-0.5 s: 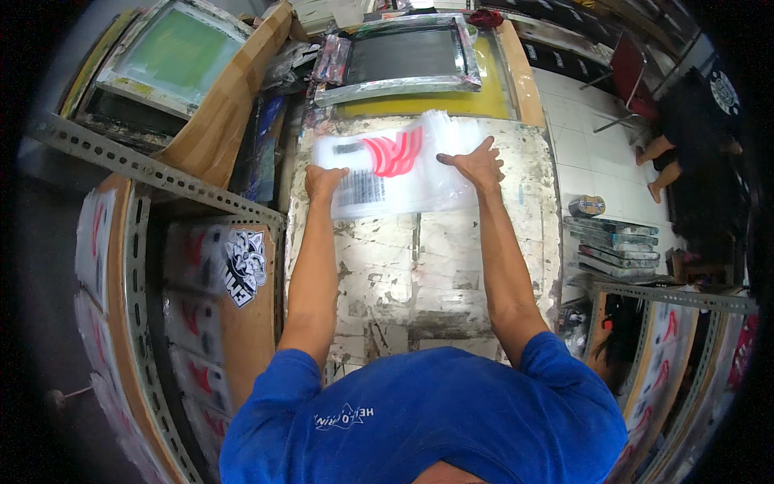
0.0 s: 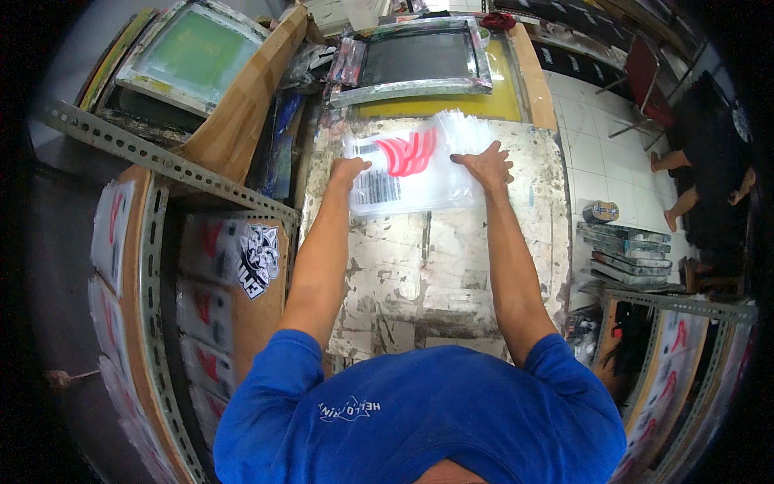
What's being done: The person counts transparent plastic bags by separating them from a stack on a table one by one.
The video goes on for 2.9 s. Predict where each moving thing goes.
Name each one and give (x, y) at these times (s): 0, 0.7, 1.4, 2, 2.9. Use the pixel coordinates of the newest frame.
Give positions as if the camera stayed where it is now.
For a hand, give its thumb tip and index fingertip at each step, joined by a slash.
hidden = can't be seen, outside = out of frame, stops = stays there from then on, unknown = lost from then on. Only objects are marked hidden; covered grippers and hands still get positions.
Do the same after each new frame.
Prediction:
stack of printed transparent plastic bags: (415, 166) (422, 162) (437, 161) (438, 158) (428, 152)
left hand: (369, 162)/(350, 165) (385, 150)/(354, 143) (401, 164)/(386, 165) (414, 159)/(408, 160) (408, 169)/(394, 165)
right hand: (454, 160)/(496, 147) (453, 162)/(494, 148) (460, 159)/(496, 151) (450, 151)/(482, 145) (436, 186)/(461, 138)

